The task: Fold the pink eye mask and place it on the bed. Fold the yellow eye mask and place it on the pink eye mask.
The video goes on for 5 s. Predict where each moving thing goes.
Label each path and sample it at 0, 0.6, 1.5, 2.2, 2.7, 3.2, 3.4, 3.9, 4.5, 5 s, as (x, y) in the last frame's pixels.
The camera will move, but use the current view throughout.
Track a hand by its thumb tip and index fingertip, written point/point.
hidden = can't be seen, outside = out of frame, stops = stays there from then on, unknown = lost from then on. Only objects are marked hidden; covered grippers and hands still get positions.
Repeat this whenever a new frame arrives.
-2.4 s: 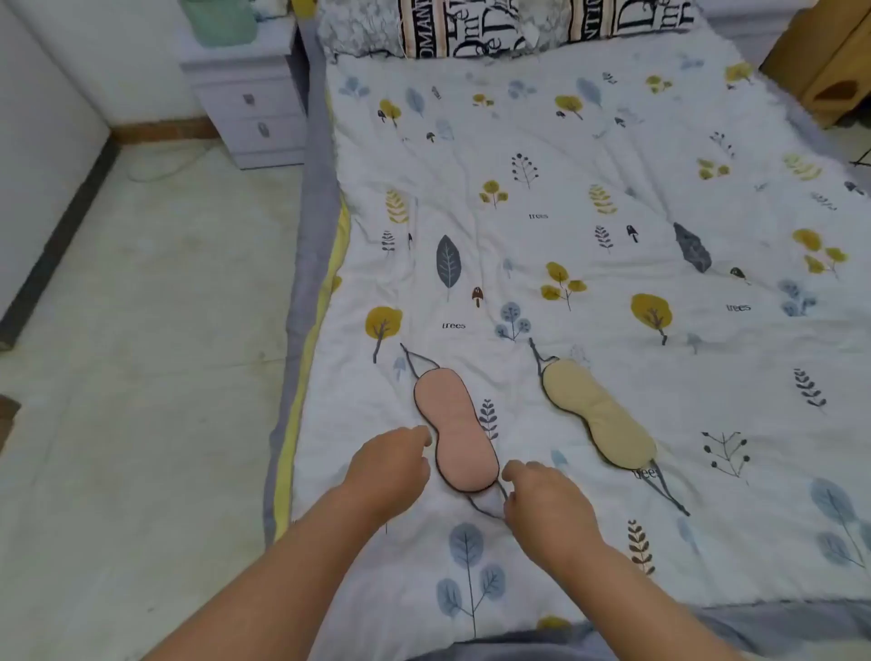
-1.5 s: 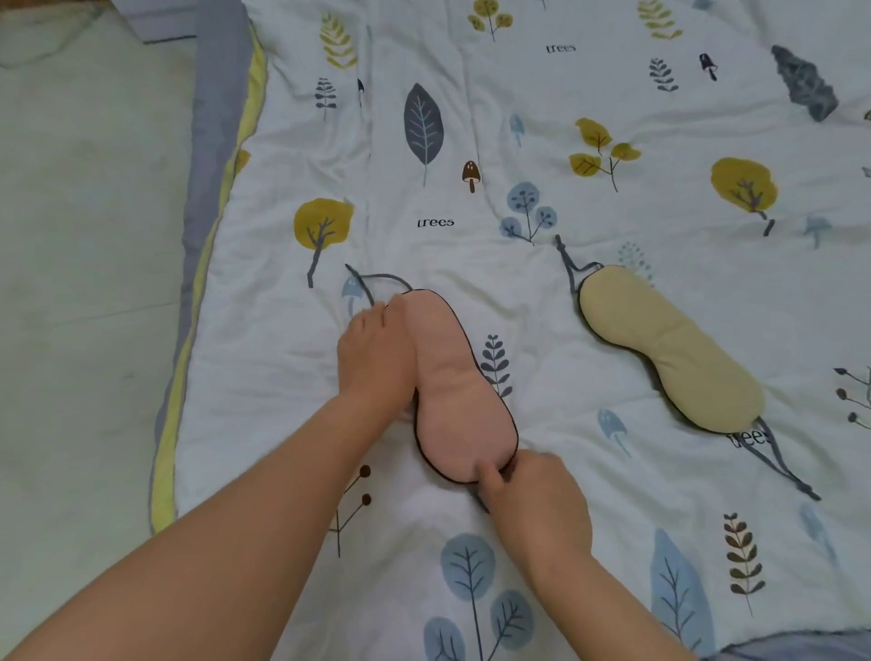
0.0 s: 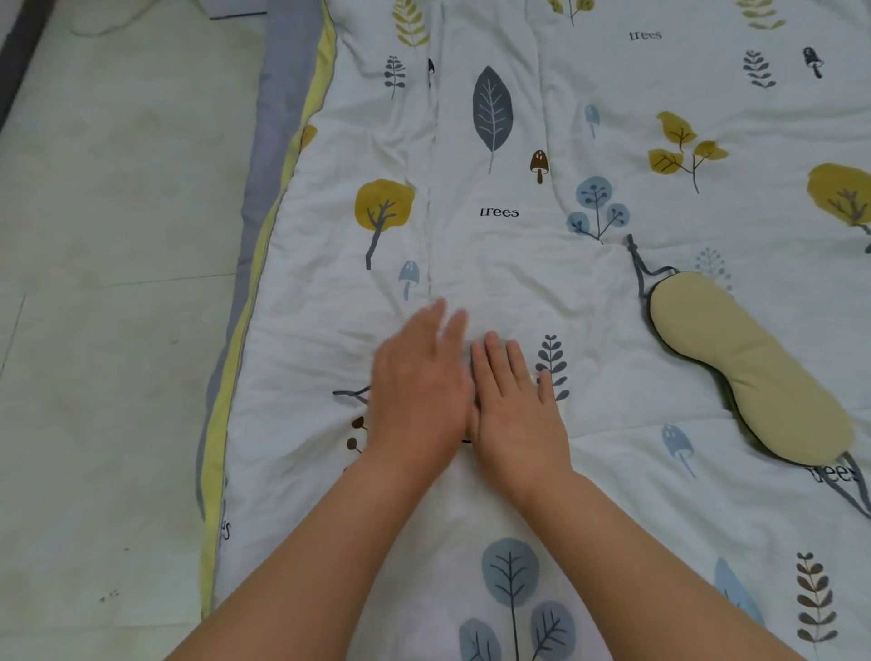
pink eye mask with grey back: (471, 395) (471, 384) (430, 290) (426, 297) (409, 296) stops
yellow eye mask with green back: (750, 365) (750, 365) (750, 365) (750, 365) (750, 365) (756, 362) (742, 368) (725, 360) (603, 341) (589, 348)
left hand: (458, 359)/(452, 308) (466, 375)/(454, 328) (389, 264)/(381, 255) (379, 267)/(372, 268) (550, 322)/(552, 320) (666, 314)/(655, 303) (680, 312)/(657, 287) (656, 313)/(640, 300) (549, 329)/(551, 378) (559, 325)/(564, 373)
right hand: (468, 388)/(478, 333) (479, 386)/(497, 331) (466, 292)/(464, 265) (482, 296)/(479, 300) (640, 375)/(630, 393) (798, 421)/(789, 443) (825, 441)/(801, 463) (815, 413)/(828, 421) (600, 393)/(594, 361) (612, 355)/(624, 317)

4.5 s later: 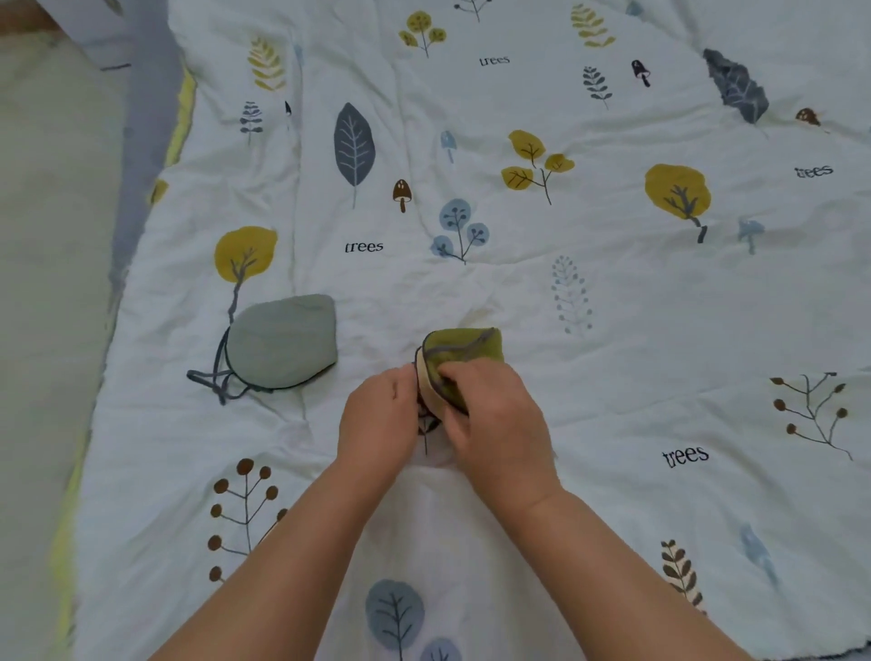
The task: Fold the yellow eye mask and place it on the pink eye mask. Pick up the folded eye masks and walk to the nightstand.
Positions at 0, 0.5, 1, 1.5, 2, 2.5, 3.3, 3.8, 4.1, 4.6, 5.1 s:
pink eye mask with grey back: (282, 342) (282, 342) (282, 342) (282, 342) (282, 342) (282, 342) (299, 382) (278, 387) (236, 378) outside hidden
yellow eye mask with green back: (460, 363) (455, 370) (471, 364) (460, 371) (456, 379) (348, 334) (290, 336) (273, 332) (231, 305) outside hidden
left hand: (403, 360)/(413, 408) (417, 353)/(423, 401) (464, 377)/(462, 321) (450, 378)/(421, 327) (415, 362)/(412, 371) (291, 316)/(290, 305) (240, 331)/(236, 342) (219, 318)/(247, 329) (131, 275)/(186, 295) unknown
right hand: (454, 417)/(444, 387) (472, 375)/(484, 334) (475, 374)/(477, 318) (472, 376)/(481, 323) (481, 353)/(492, 375) (374, 313)/(385, 334) (287, 303)/(325, 321) (274, 309)/(274, 317) (219, 265)/(247, 278) outside unknown

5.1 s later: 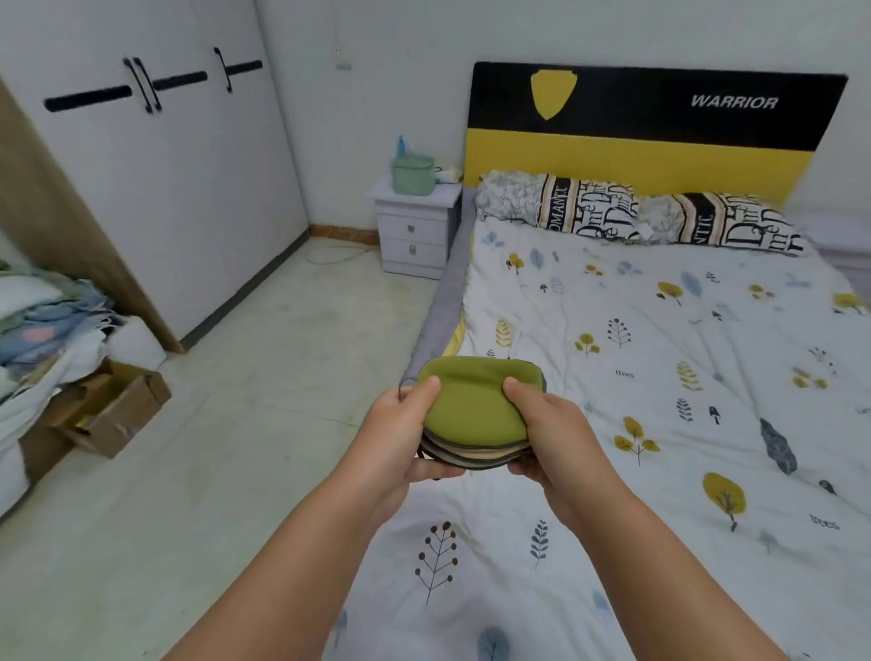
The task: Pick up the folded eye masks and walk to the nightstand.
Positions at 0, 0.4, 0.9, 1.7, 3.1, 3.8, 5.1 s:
pink eye mask with grey back: (474, 459) (390, 485) (144, 508) (121, 354) (268, 194) (337, 152) (399, 121)
yellow eye mask with green back: (476, 402) (359, 424) outside (11, 273) (243, 132) (324, 101) (394, 83)
left hand: (438, 377)/(446, 394) (284, 397)/(314, 406) outside outside (226, 115)/(236, 121) (312, 88)/(317, 93) (387, 75)/(389, 77)
right hand: (502, 378)/(491, 401) (385, 387)/(383, 415) outside/(10, 427) (20, 242)/(30, 268) (247, 112)/(256, 131) (330, 88)/(334, 102) (400, 74)/(400, 82)

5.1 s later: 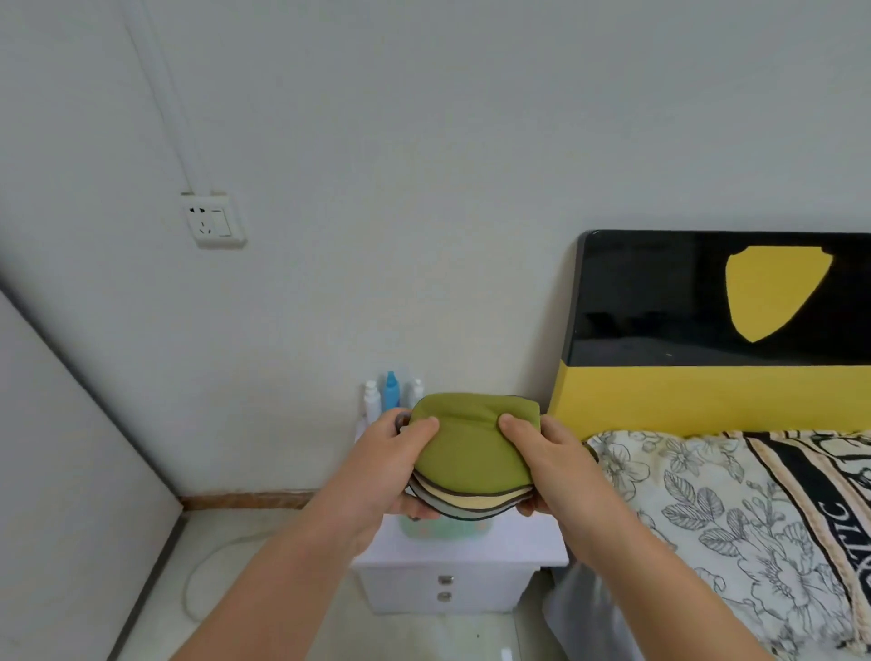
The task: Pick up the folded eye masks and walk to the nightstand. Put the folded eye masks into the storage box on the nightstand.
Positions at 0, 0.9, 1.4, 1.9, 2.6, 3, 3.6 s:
pink eye mask with grey back: (468, 511) (449, 410) (452, 441) (445, 483) (441, 504) hidden hidden
yellow eye mask with green back: (471, 444) (456, 383) (456, 421) (447, 465) (442, 485) (444, 479) (448, 455)
left hand: (435, 416)/(444, 425) (437, 362)/(442, 363) (439, 406)/(442, 400) (433, 447)/(434, 448) (426, 471)/(420, 475) (422, 468)/(419, 464) (429, 456)/(431, 454)
right hand: (496, 413)/(495, 433) (473, 366)/(473, 376) (470, 409)/(472, 415) (461, 449)/(462, 458) (455, 472)/(459, 482) (460, 472)/(460, 481) (464, 463)/(459, 463)

